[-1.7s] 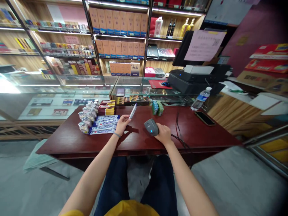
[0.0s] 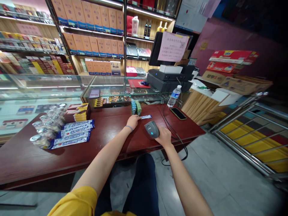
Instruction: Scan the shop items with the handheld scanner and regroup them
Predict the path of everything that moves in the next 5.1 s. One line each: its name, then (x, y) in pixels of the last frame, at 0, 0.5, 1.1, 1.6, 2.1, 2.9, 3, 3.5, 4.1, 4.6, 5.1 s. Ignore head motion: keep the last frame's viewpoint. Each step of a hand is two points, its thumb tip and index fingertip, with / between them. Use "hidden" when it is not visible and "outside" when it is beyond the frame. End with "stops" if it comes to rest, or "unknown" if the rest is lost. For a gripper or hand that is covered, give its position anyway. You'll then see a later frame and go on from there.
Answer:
gray handheld barcode scanner: (152, 130) (151, 129) (125, 132) (117, 134) (117, 134) (119, 132) (119, 133) (119, 133) (120, 133) (134, 133) (158, 132)
blue and white stick packet: hidden hidden hidden hidden (77, 141) (99, 120) (100, 120) (103, 120) (104, 119) (126, 119) (145, 119)
left hand: (138, 119)/(142, 119) (135, 120)/(139, 119) (92, 130)/(95, 127) (75, 133)/(76, 128) (74, 132)/(77, 130) (101, 125)/(102, 122) (102, 124)/(103, 121) (103, 125)/(104, 121) (100, 123)/(104, 120) (122, 123)/(123, 118) (142, 121)/(144, 119)
right hand: (154, 132)/(155, 127) (153, 132)/(154, 126) (128, 134)/(129, 128) (119, 137)/(121, 130) (121, 136)/(121, 130) (122, 135)/(123, 128) (122, 135)/(123, 128) (122, 136)/(123, 129) (123, 136)/(124, 129) (136, 135)/(138, 129) (160, 135)/(161, 129)

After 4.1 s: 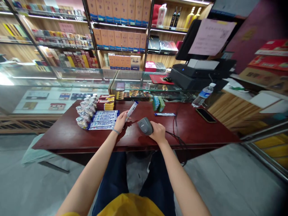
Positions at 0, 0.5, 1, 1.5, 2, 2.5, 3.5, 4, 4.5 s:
gray handheld barcode scanner: (145, 126) (160, 128) (185, 131) (186, 131) (167, 128) (146, 127) (146, 128) (145, 130) (146, 130)
blue and white stick packet: (131, 111) (150, 113) (167, 116) stops
blue and white stick packet: hidden hidden hidden hidden hidden (107, 125) (124, 114) (129, 116) (129, 116)
left hand: (128, 114)/(130, 111) (147, 117)/(149, 112) (165, 118)/(168, 115) (163, 118)/(166, 114) (129, 120)/(131, 116) (102, 126)/(105, 120) (122, 116)/(124, 115) (128, 120)/(129, 117) (128, 119)/(129, 118)
right hand: (148, 129)/(149, 123) (162, 130)/(164, 124) (187, 134)/(189, 128) (187, 133)/(190, 128) (170, 130)/(172, 125) (149, 129)/(150, 123) (149, 130)/(149, 123) (148, 132)/(148, 125) (148, 132)/(148, 126)

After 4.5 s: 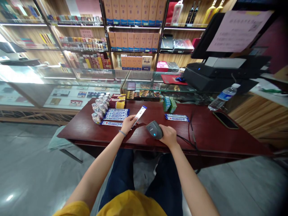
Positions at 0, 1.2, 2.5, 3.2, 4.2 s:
gray handheld barcode scanner: (155, 130) (177, 130) (203, 137) (180, 130) (153, 130)
blue and white stick packet: (139, 115) (154, 110) (182, 119) (178, 119) (178, 119)
left hand: (138, 118)/(139, 117) (152, 115)/(151, 111) (177, 121)/(180, 118) (142, 119)/(144, 115) (115, 127)/(116, 122)
right hand: (157, 132)/(158, 126) (180, 134)/(182, 127) (207, 141)/(209, 135) (182, 134)/(184, 128) (157, 132)/(157, 126)

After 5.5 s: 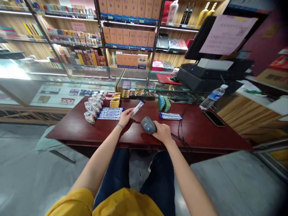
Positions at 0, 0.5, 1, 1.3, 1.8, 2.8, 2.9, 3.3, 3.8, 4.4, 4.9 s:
gray handheld barcode scanner: (148, 125) (151, 121) (155, 125) (162, 128) (183, 131) (196, 134) (195, 133) (194, 133) (189, 131) (161, 125) (152, 126)
blue and white stick packet: (137, 109) (137, 109) (135, 109) (135, 109) (148, 107) (175, 119) (176, 119) (175, 118) (172, 119) stops
left hand: (134, 112)/(135, 108) (133, 112)/(135, 109) (133, 111)/(133, 108) (135, 112)/(133, 110) (145, 112)/(146, 110) (168, 120)/(172, 118) (168, 119)/(172, 117) (168, 119)/(172, 117) (161, 119)/(163, 114) (125, 118)/(126, 113) (108, 118)/(110, 112)
right hand: (152, 130)/(153, 122) (153, 127)/(155, 121) (158, 129)/(159, 123) (166, 131)/(166, 125) (186, 135)/(187, 129) (197, 138)/(200, 133) (197, 138)/(200, 133) (196, 138)/(199, 133) (191, 135)/(193, 130) (164, 128)/(165, 122) (155, 128)/(155, 123)

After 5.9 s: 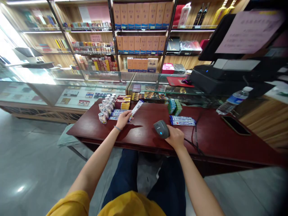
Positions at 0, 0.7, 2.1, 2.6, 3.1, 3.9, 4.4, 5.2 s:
gray handheld barcode scanner: (162, 129) (160, 130) (171, 130) (193, 137) (205, 141) (206, 141) (206, 140) (183, 132)
blue and white stick packet: (135, 110) (146, 114) (145, 111) (167, 121) (187, 126) (188, 124) (187, 125) (184, 126)
left hand: (132, 113)/(133, 111) (141, 118)/(143, 115) (141, 116)/(141, 113) (161, 124)/(163, 120) (179, 128)/(182, 125) (180, 124)/(182, 121) (180, 124)/(181, 121) (150, 118)/(151, 114)
right hand: (164, 132)/(165, 126) (163, 134)/(164, 126) (175, 135)/(176, 128) (197, 141)/(198, 135) (209, 146)/(210, 139) (210, 146)/(212, 139) (211, 145)/(212, 138) (186, 136)/(187, 129)

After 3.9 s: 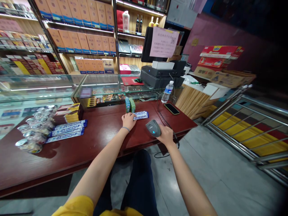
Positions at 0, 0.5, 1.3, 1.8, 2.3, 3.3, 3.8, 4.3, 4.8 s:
gray handheld barcode scanner: (153, 128) (153, 128) (135, 128) (115, 131) (116, 131) (115, 134) (115, 133) (124, 131) (142, 129)
blue and white stick packet: (65, 136) (65, 136) (65, 136) (65, 136) (69, 136) (94, 123) (90, 120) (94, 119) (125, 119)
left hand: (135, 120)/(136, 117) (135, 121)/(136, 117) (105, 124)/(105, 119) (69, 137)/(70, 129) (66, 134)/(69, 128) (92, 127)/(95, 125) (90, 126)/(92, 124) (94, 126)/(93, 125) (123, 122)/(124, 122)
right hand: (156, 131)/(156, 125) (156, 131)/(156, 125) (138, 131)/(137, 124) (119, 133)/(119, 127) (120, 133)/(119, 127) (119, 136)/(118, 129) (119, 135)/(119, 128) (129, 134)/(128, 127) (145, 132)/(146, 126)

